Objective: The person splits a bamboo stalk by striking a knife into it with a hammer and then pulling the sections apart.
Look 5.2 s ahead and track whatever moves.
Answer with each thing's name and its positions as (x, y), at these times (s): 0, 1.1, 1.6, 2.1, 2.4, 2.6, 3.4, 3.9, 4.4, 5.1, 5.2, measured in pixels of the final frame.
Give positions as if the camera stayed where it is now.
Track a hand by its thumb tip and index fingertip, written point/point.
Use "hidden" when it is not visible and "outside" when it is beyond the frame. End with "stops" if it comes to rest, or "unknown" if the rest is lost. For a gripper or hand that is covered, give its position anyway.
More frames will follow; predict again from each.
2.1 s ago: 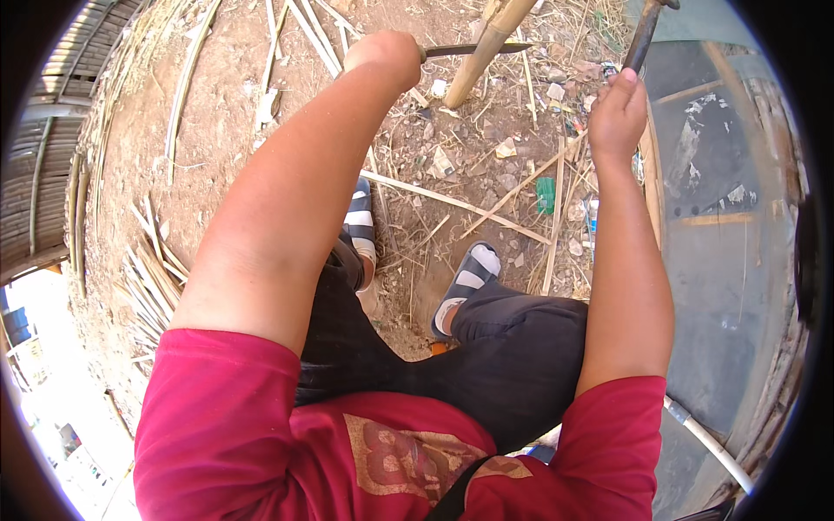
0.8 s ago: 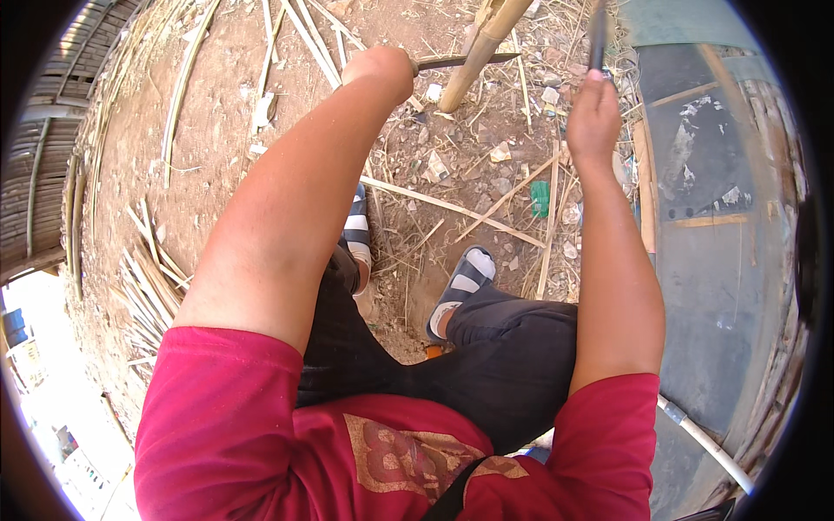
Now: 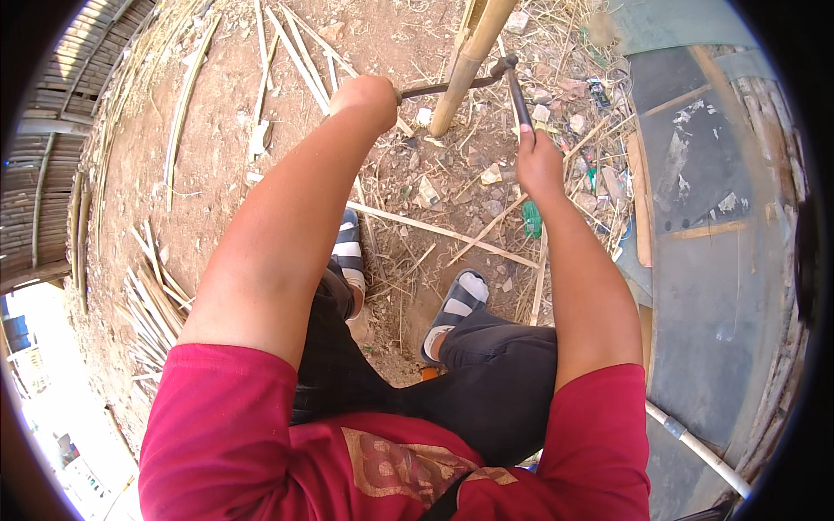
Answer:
long knife with wooden handle: (433, 89) (433, 78) (431, 82) (432, 86) (435, 93) (441, 89) (436, 91) (432, 92) (430, 95) (428, 100) (429, 106)
hammer: (517, 96) (590, 47) (596, 47) (602, 49) (539, 82) (592, 64) (591, 61) (581, 62) (599, 65) (489, 112) (496, 102)
long bamboo stalk section: (472, 59) (462, 69) (460, 72) (464, 72) (473, 69) (474, 75) (467, 77) (461, 76) (461, 78) (463, 78) (470, 75)
left hand: (377, 103)/(387, 98) (377, 93)/(388, 90) (378, 96)/(388, 93) (381, 101)/(389, 99) (385, 106)/(394, 103) (390, 104)/(399, 100) (387, 106)/(396, 102) (384, 105)/(388, 103) (384, 108)/(384, 108) (387, 112)/(386, 109) (386, 122)/(388, 117)
right hand: (526, 126)/(530, 142) (582, 78)/(567, 95) (582, 75)/(565, 88) (586, 81)/(562, 93) (549, 109)/(544, 130) (575, 92)/(559, 109) (581, 91)/(565, 106) (566, 95)/(550, 112) (587, 93)/(566, 102) (509, 126)/(507, 145) (503, 125)/(501, 146)

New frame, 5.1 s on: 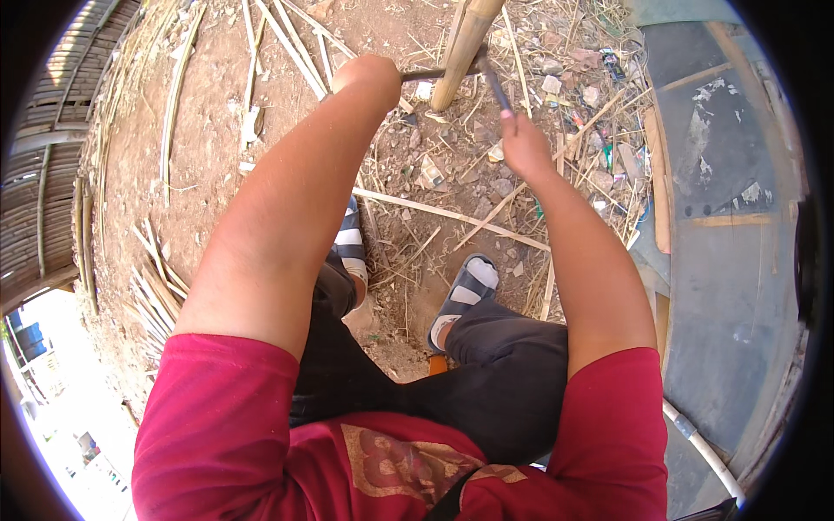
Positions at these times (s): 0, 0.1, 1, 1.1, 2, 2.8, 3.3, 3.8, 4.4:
long knife with wooden handle: (426, 74) (428, 81) (429, 79) (411, 79) (400, 98) (398, 109) (394, 114) (399, 118) (400, 124)
hammer: (495, 86) (503, 75) (579, 60) (574, 56) (511, 71) (492, 103) (501, 89) (514, 82) (516, 97)
long bamboo stalk section: (464, 49) (473, 46) (469, 59) (449, 58) (437, 57) (436, 55) (429, 61) (449, 65) (440, 73)
left hand: (381, 90)/(380, 86) (380, 100)/(384, 95) (381, 101)/(381, 97) (367, 103)/(360, 97) (348, 124)/(353, 120) (341, 130)/(351, 124) (334, 136)/(344, 130) (343, 137)/(354, 131) (346, 144)/(353, 138)
right hand: (518, 101)/(516, 122) (511, 100)/(510, 123) (582, 91)/(559, 109) (579, 88)/(558, 107) (519, 111)/(514, 133) (498, 134)/(494, 154) (504, 123)/(501, 142) (513, 116)/(508, 134) (500, 137)/(496, 151)

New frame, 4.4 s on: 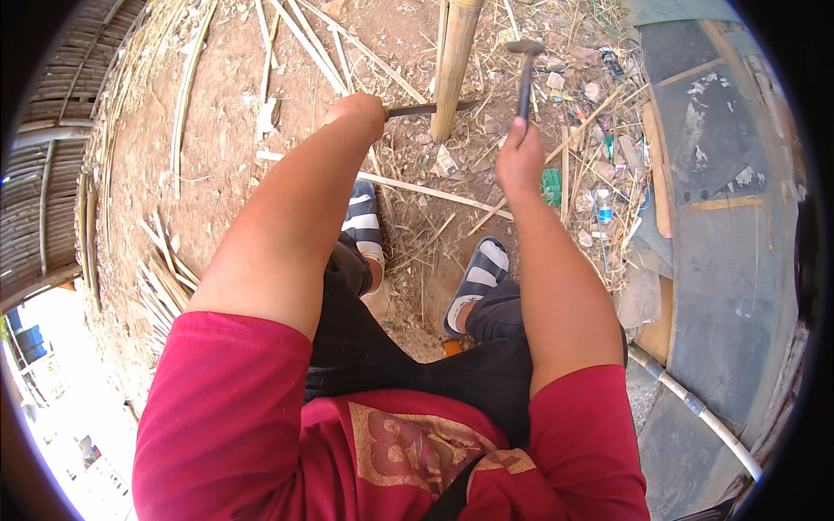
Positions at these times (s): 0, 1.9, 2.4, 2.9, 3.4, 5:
long knife with wooden handle: (417, 109) (395, 85) (318, 53) (226, 105) (245, 167) (251, 202)
hammer: (526, 85) (474, 140) (460, 125) (472, 108) (525, 118) (526, 145)
long bamboo stalk section: (455, 63) (308, 246) (290, 184) (295, 158) (337, 116) (389, 135)
left hand: (366, 127)/(372, 123) (356, 120)/(337, 117) (284, 97)/(264, 97) (213, 160)/(198, 168) (247, 203)/(234, 212) (260, 251)/(256, 258)
right hand: (513, 120)/(508, 134) (432, 148)/(431, 151) (412, 137)/(416, 135) (420, 106)/(426, 110) (471, 102)/(473, 112) (505, 154)/(507, 155)

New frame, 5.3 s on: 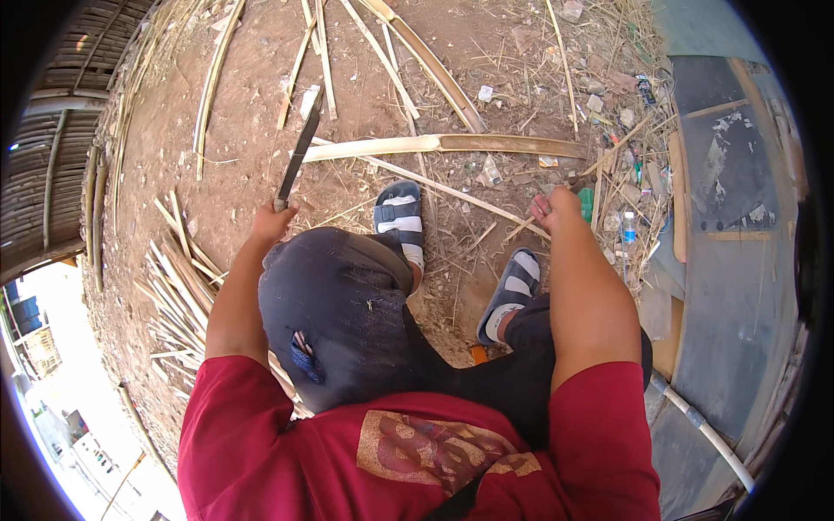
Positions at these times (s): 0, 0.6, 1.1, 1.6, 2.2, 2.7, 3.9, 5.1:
long knife with wooden handle: (298, 154) (319, 135) (311, 118) (326, 51) hidden hidden hidden hidden
hammer: (568, 170) (570, 176) (560, 145) (471, 52) (599, 9) (671, 81) hidden hidden
long bamboo stalk section: (437, 143) (437, 143) (437, 143) (398, 98) outside outside (763, 129) (691, 107)
left hand: (297, 205)/(287, 214) (310, 171)/(295, 171) (304, 161)/(293, 164) (258, 103)/(247, 94) unknown
right hand: (553, 188)/(554, 188) (550, 187)/(548, 192) (540, 162)/(541, 172) (452, 118)/(473, 100) (542, 59)/(565, 63) (599, 85)/(616, 99) unknown

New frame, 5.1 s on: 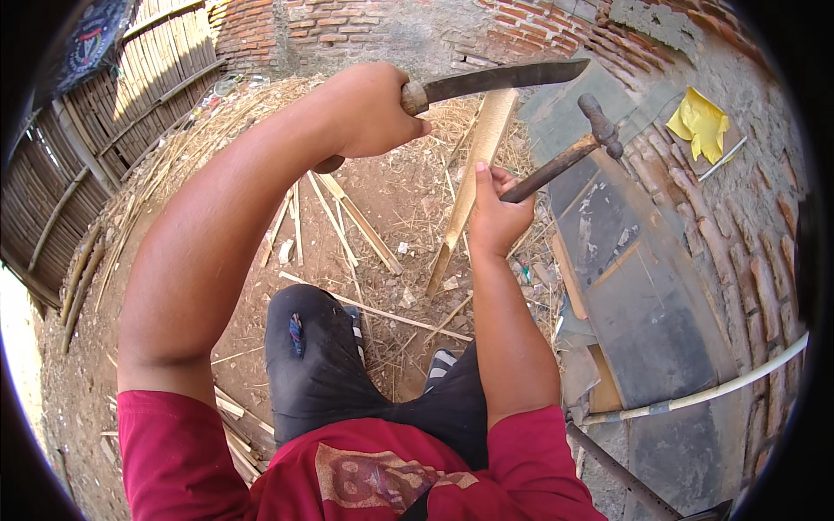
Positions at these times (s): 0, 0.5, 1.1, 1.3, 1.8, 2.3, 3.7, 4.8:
long knife with wooden handle: (482, 81) (483, 81) (464, 69) (453, 65) (444, 59) (464, 66) (463, 71) (454, 92)
hammer: (558, 164) (556, 168) (596, 148) (605, 95) (661, 57) (598, 63) (594, 74) (575, 147)
long bamboo stalk section: (470, 189) (469, 190) (459, 185) (453, 179) (446, 179) (459, 185) stops
left hand: (424, 127)/(393, 112) (422, 125)/(390, 111) (402, 117)/(374, 95) (395, 114)/(369, 95) (382, 106)/(359, 91) (395, 110)/(372, 93) (389, 113)/(371, 94) (392, 139)/(368, 121)
right hand: (481, 166)/(494, 171) (481, 168)/(495, 172) (557, 179)/(556, 194) (633, 145)/(626, 151) (665, 88)/(662, 84) (645, 85)/(641, 76) (646, 92)/(645, 83) (614, 162)/(618, 156)

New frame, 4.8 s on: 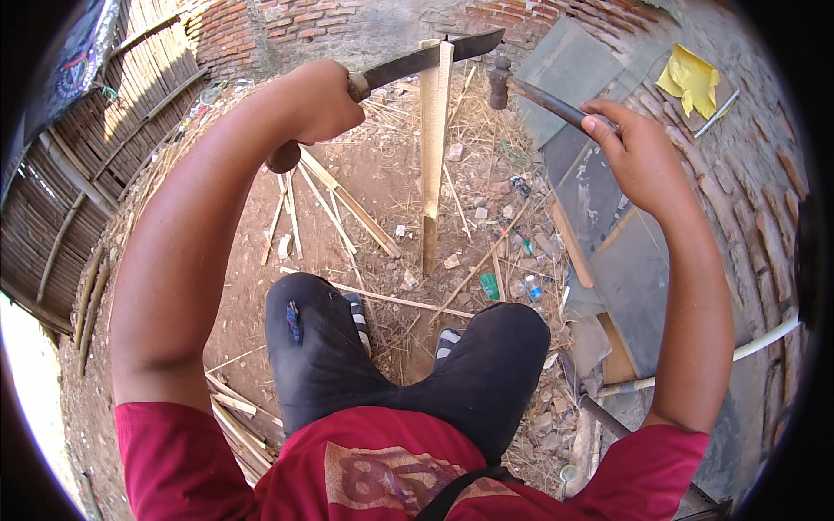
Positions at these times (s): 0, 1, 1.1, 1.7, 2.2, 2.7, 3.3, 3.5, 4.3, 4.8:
long knife with wooden handle: (414, 63) (425, 77) (428, 77) (417, 90) (423, 95) (425, 102) (422, 107) (431, 116) (435, 121) (429, 133)
hammer: (550, 103) (603, 38) (616, 37) (539, 85) (539, 104) (564, 81) (606, 74) (546, 103) (540, 117) (530, 144)
left hand: (356, 117)/(334, 104) (359, 126)/(337, 112) (362, 127)/(341, 112) (351, 132)/(338, 116) (363, 138)/(348, 122) (358, 141)/(348, 126) (357, 151)/(343, 138) (366, 154)/(356, 141) (369, 164)/(362, 148) (364, 166)/(365, 154)
right hand: (592, 113)/(598, 108) (620, 63)/(617, 60) (621, 66)/(617, 59) (574, 110)/(576, 102) (575, 132)/(576, 120) (593, 115)/(593, 105) (613, 103)/(610, 99) (584, 127)/(583, 119) (574, 143)/(575, 141) (564, 160)/(567, 157)

